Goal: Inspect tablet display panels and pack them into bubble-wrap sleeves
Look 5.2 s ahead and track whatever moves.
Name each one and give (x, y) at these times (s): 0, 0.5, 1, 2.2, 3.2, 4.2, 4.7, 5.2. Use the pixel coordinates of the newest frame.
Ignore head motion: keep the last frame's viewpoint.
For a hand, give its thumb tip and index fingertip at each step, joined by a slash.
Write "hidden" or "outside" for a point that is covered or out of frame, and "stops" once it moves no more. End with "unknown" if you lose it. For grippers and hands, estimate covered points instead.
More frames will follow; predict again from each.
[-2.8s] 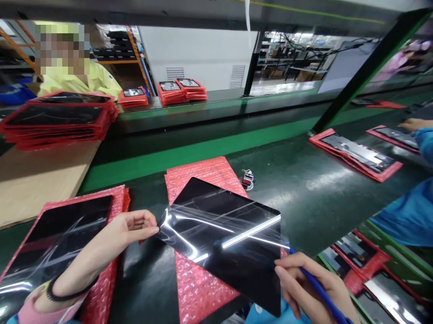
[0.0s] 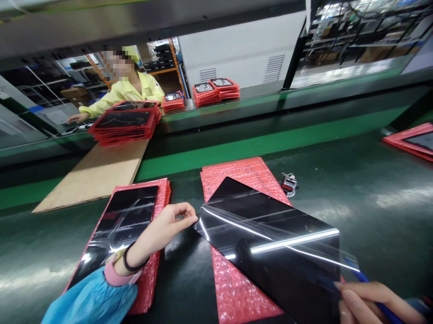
black tablet display panel: (272, 247) (269, 250) (262, 248) (262, 244) (264, 246) (268, 247) (272, 250) (269, 237)
blue pen: hidden hidden hidden outside outside outside (385, 312) (356, 279)
left hand: (200, 217)/(194, 223) (199, 218)/(195, 224) (199, 219)/(192, 224) (202, 216)/(194, 222) (201, 220)/(192, 223) (207, 278)/(228, 260) (218, 250)/(229, 235) (212, 240)/(227, 236)

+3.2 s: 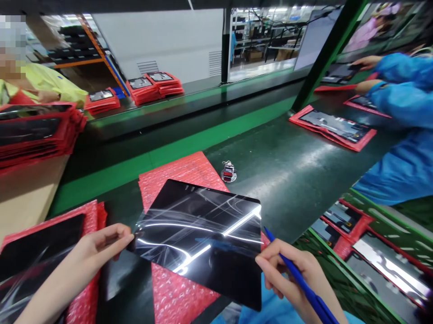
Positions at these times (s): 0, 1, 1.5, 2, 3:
black tablet display panel: (203, 237) (208, 236) (206, 239) (207, 227) (202, 235)
blue pen: (299, 277) (284, 260) (277, 252) (263, 236) (243, 211)
left hand: (136, 236)/(129, 243) (142, 299)/(170, 266) (155, 262)/(165, 242) (149, 254)/(166, 243) (176, 194)/(190, 184)

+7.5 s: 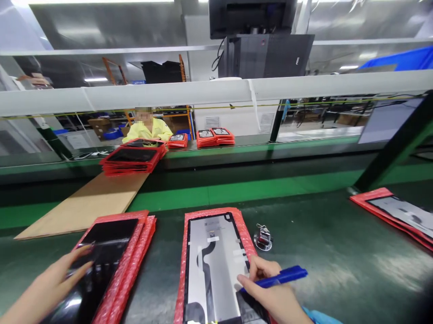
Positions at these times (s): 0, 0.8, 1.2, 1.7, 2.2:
black tablet display panel: (216, 270) (216, 270) (219, 271) (213, 237) (208, 216)
blue pen: (276, 279) (274, 274) (273, 273) (367, 278) (299, 221)
left hand: (95, 259)/(89, 251) (185, 257)/(184, 245) (206, 252)/(205, 241) (196, 212)/(185, 188) (193, 197)/(185, 179)
right hand: (239, 274)/(256, 285) (239, 270)/(254, 283) (236, 273)/(246, 278) (320, 219)/(292, 210) (256, 200)/(243, 198)

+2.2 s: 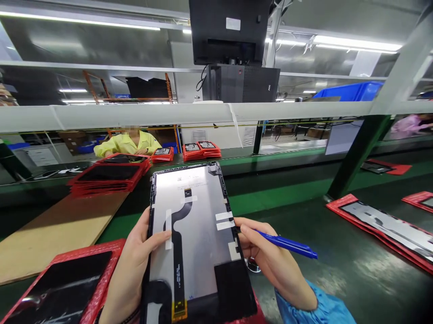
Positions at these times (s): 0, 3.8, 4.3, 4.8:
black tablet display panel: (193, 245) (164, 243) (172, 247) (184, 254)
blue pen: (283, 243) (285, 285) (284, 283) (279, 291)
left hand: (177, 223)/(168, 201) (109, 223)/(110, 228) (124, 225)/(122, 230) (127, 234)/(138, 238)
right hand: (241, 223)/(229, 220) (233, 270)/(224, 259) (233, 263)/(229, 284) (226, 268)/(221, 252)

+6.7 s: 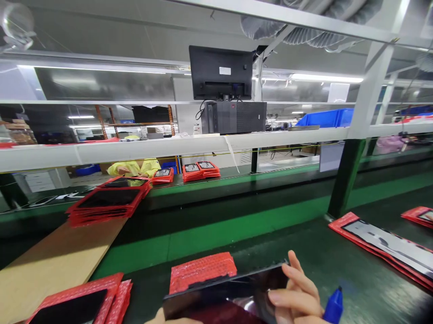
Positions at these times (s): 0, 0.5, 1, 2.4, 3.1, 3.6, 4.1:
black tablet display panel: (227, 302) (242, 289) (230, 298) (232, 321) outside outside outside
blue pen: (334, 308) (289, 270) (284, 274) (267, 253) (275, 281) (283, 314) outside
right hand: (275, 299)/(277, 308) (265, 246)/(273, 251) (251, 244)/(260, 248) (242, 240)/(253, 227) (258, 274)/(254, 270) (257, 290)/(250, 276) outside

